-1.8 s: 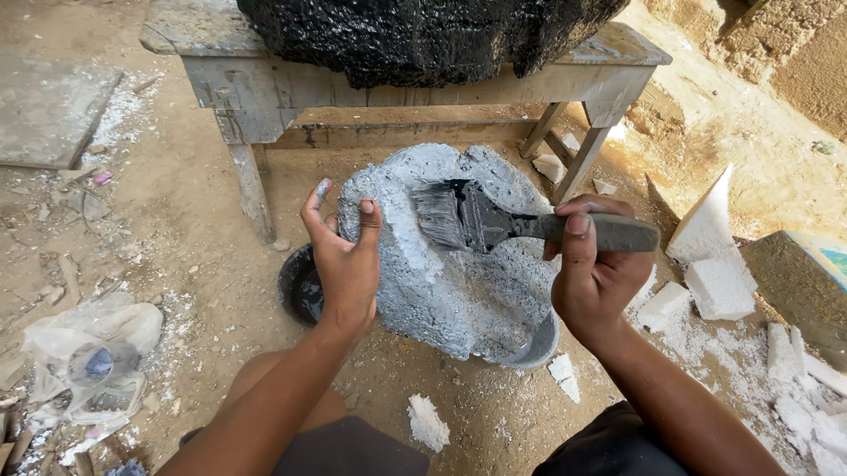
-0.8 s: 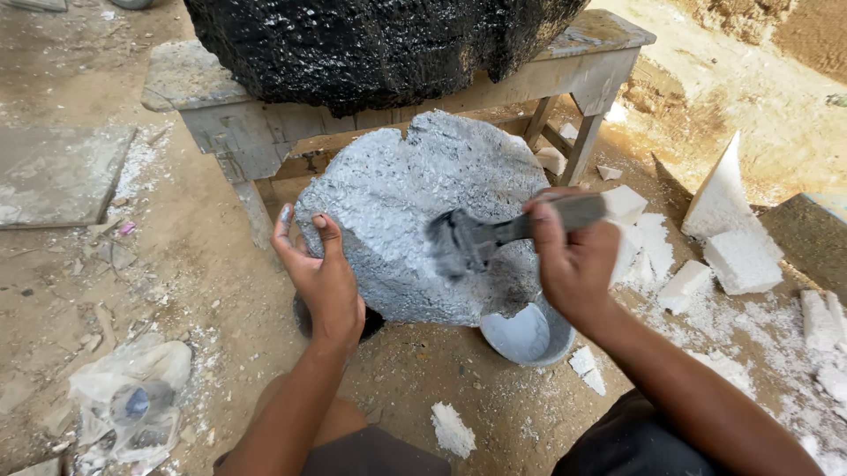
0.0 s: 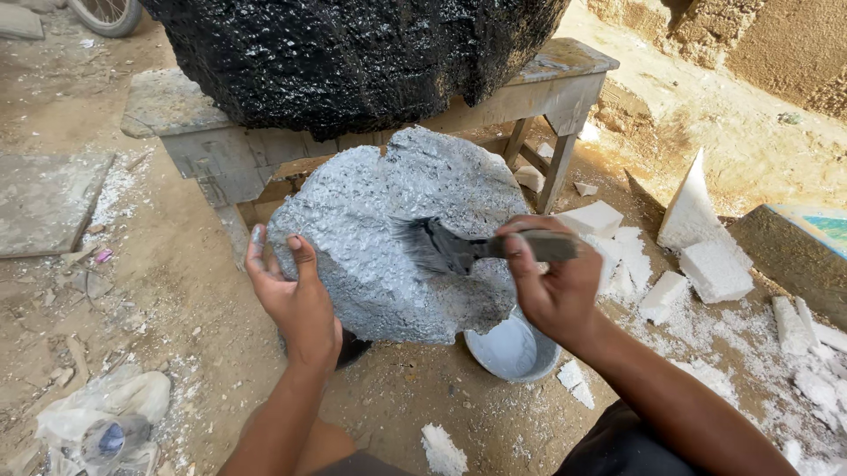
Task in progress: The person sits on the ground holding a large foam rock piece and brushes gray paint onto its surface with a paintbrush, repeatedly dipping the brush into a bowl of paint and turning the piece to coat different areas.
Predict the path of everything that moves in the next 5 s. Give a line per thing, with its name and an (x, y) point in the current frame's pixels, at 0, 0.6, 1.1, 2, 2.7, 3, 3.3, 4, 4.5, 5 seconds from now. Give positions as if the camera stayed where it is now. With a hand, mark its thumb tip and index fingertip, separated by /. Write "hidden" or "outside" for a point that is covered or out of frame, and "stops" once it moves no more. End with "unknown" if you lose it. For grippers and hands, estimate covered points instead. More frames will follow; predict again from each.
gray and white foam rock piece: (397, 238) (406, 231) (440, 259) (454, 256) (454, 258) (448, 258) (418, 242) (397, 235) (394, 234) (401, 231)
wide paintbrush with gray paint: (483, 247) (554, 229) (549, 206) (553, 215) (537, 232) (595, 227) (574, 251) (513, 265) (517, 274) (540, 271)
left hand: (302, 237)/(262, 226) (285, 241)/(256, 224) (322, 247)/(296, 221) (328, 247)/(303, 221) (325, 247)/(301, 222) (316, 248)/(295, 225) (289, 243)/(275, 231) (275, 244)/(252, 239) (280, 240)/(248, 232) (283, 242)/(244, 224)
right hand: (518, 238)/(507, 239) (606, 235)/(599, 222) (616, 227)/(602, 205) (619, 242)/(609, 214) (592, 264)/(588, 235) (682, 278)/(685, 246) (647, 245)/(625, 237) (546, 251)/(529, 252) (540, 263)/(527, 271) (566, 246)/(550, 249)

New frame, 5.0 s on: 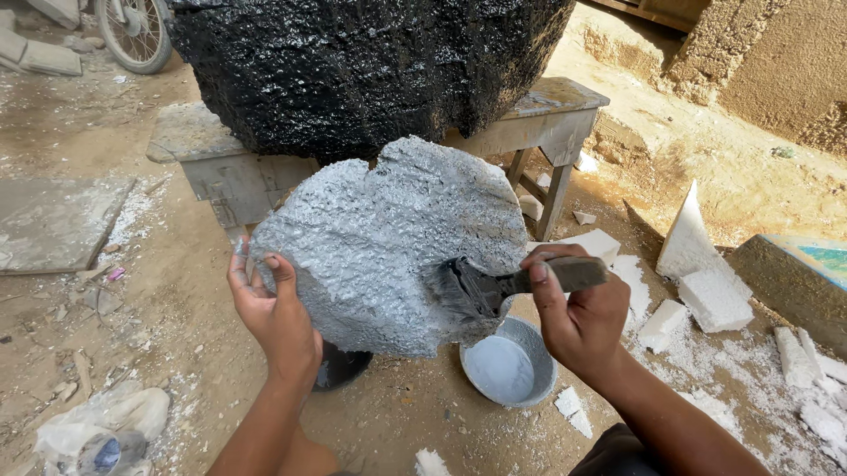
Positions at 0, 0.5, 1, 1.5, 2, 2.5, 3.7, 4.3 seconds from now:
gray and white foam rock piece: (389, 247) (381, 242) (375, 242) (370, 239) (358, 238) (360, 246) (405, 260) (412, 259)
wide paintbrush with gray paint: (510, 283) (515, 283) (495, 282) (488, 279) (498, 274) (522, 272) (576, 240) (576, 239)
left hand: (279, 254)/(245, 238) (260, 253)/(235, 245) (258, 254)/(237, 251) (254, 251)/(235, 250) (235, 249)/(228, 245) (228, 249)/(224, 246) (254, 250)/(241, 235) (269, 248)/(247, 227)
right hand: (531, 260)/(520, 263) (547, 272)/(534, 271) (523, 273)/(511, 277) (506, 274)/(503, 268) (521, 268)/(518, 265) (548, 262)/(540, 262) (639, 236)/(626, 229) (616, 236)/(606, 229)

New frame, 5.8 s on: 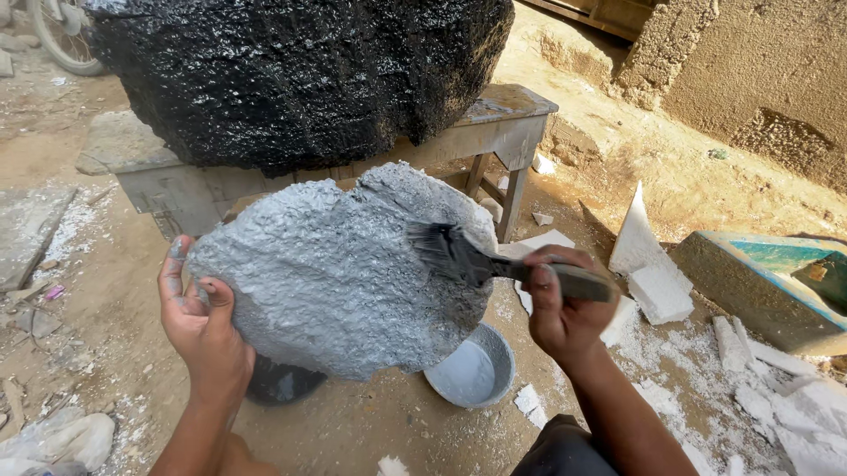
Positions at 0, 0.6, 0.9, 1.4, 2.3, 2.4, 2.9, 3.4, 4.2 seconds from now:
gray and white foam rock piece: (347, 271) (340, 277) (343, 279) (341, 274) (464, 200) (468, 206) (488, 190) (442, 190) (315, 260)
wide paintbrush with gray paint: (503, 267) (511, 284) (497, 274) (589, 195) (592, 257) (595, 260) (609, 267) (591, 239) (571, 278)
left hand: (217, 277)/(183, 242) (221, 275)/(179, 240) (221, 278)/(180, 241) (177, 266)/(164, 229) (395, 101)/(340, 87) (405, 115)/(339, 86) (378, 183)/(380, 157) (355, 208)/(355, 183) (218, 277)/(231, 227)
right hand: (538, 266)/(526, 263) (557, 279)/(545, 277) (523, 267)/(516, 269) (631, 210)/(617, 194) (604, 231)/(579, 215) (608, 233)/(583, 214) (622, 241)/(599, 223) (626, 238)/(608, 222) (658, 284)/(631, 276)

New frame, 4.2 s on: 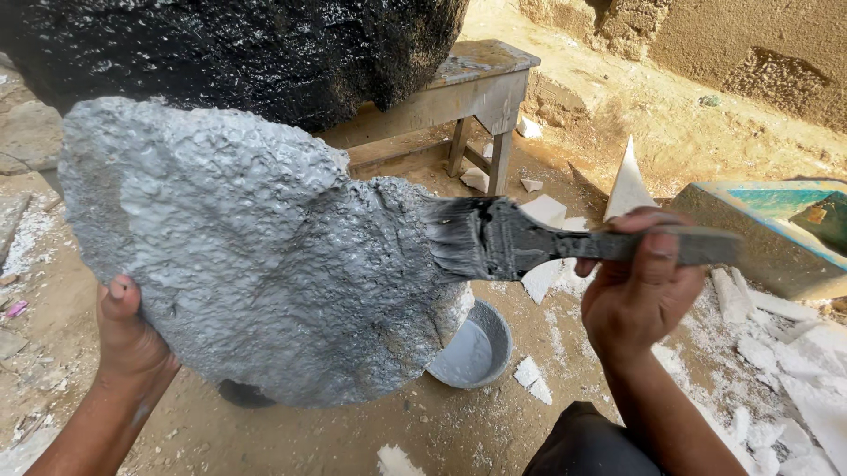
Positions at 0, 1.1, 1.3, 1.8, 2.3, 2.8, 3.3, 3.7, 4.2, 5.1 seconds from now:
gray and white foam rock piece: (262, 249) (280, 265) (278, 263) (239, 249) (268, 257) (267, 257) (277, 257) (284, 254) (296, 262) (282, 278)
wide paintbrush with gray paint: (566, 243) (603, 277) (568, 279) (582, 216) (473, 328) (475, 326) (521, 325) (554, 327) (526, 392) (599, 218)
left hand: (124, 281)/(154, 217) (164, 294)/(168, 242) (163, 298)/(165, 234) (118, 315)/(121, 245) (157, 297)/(177, 242) (141, 292)/(173, 241) (150, 301)/(196, 246) (165, 303)/(216, 245) (186, 302)/(221, 253) (151, 310)/(176, 258)
right hand: (674, 241)/(638, 235) (684, 313)/(658, 286) (614, 289)/(598, 275) (645, 203)/(629, 201) (473, 305)/(469, 322) (478, 305)/(472, 316) (538, 301)/(522, 308) (576, 310)/(560, 310) (555, 407)/(525, 399) (684, 260)/(657, 257)

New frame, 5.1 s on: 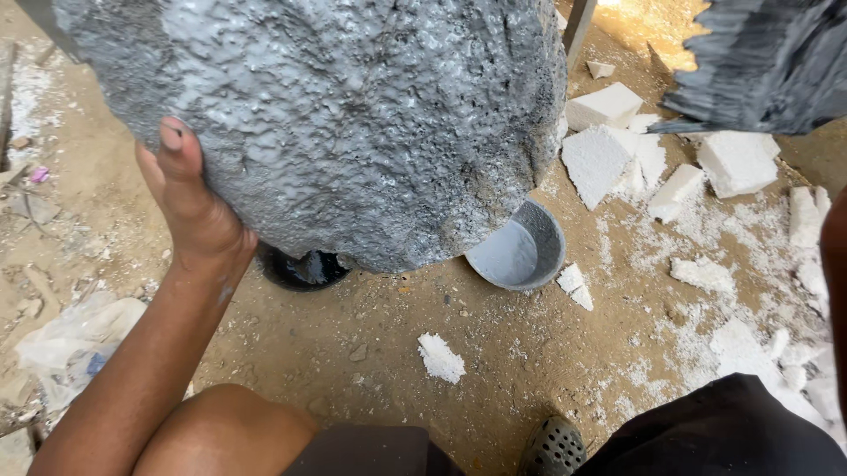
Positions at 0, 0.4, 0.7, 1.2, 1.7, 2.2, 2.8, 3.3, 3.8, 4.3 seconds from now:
gray and white foam rock piece: (337, 116) (325, 94) (333, 89) (340, 89) (344, 102) (330, 91) (325, 95) (301, 71) (300, 67) (328, 72)
wide paintbrush with gray paint: (774, 66) (803, 34) (777, 94) (784, 104) (683, 193) (652, 213) (603, 220) (623, 220) (679, 185) (836, 175)
left hand: (171, 136)/(193, 75) (158, 118)/(193, 69) (167, 120)/(211, 69) (163, 112)/(223, 61) (166, 115)/(227, 78) (166, 109)/(175, 84) (138, 113)/(182, 71) (140, 134)/(153, 87) (141, 128)/(175, 69) (169, 125)/(196, 85)
right hand: outside outside outside outside (788, 223)/(768, 182) (707, 231)/(712, 201) (697, 228)/(669, 209) (706, 212)/(669, 197) (747, 193)/(730, 169) outside

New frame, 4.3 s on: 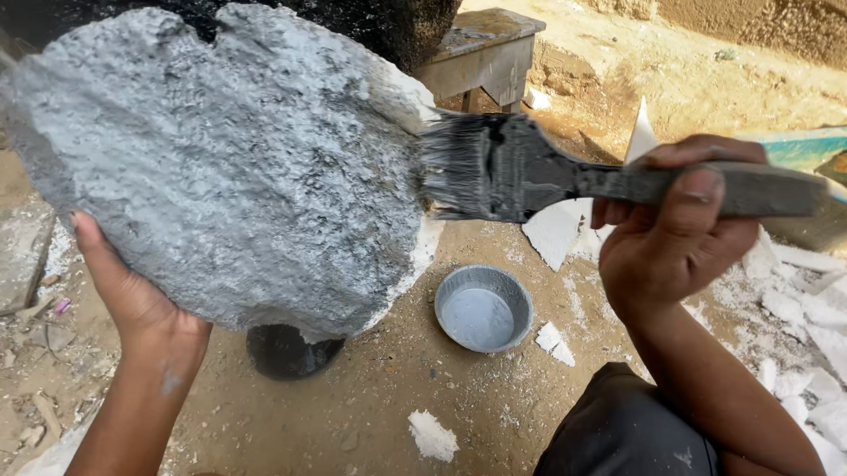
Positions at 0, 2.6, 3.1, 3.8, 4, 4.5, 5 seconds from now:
gray and white foam rock piece: (238, 172) (347, 286) (358, 278) (359, 275) (365, 277) (360, 290) (366, 299)
wide paintbrush with gray paint: (598, 181) (670, 94) (694, 129) (681, 144) (685, 147) (704, 163) (614, 234)
left hand: (79, 221)/(128, 195) (295, 381)/(293, 351) (328, 414)/(329, 397) (333, 412)/(333, 385) (335, 419)/(337, 397) (318, 351)/(312, 340) (347, 391)/(350, 315)
right hand: (674, 183)/(651, 165) (774, 184)/(721, 183) (782, 192)/(720, 198) (768, 176)/(706, 179) (779, 172)/(734, 157) (801, 204)/(733, 202) (692, 162)/(646, 204)

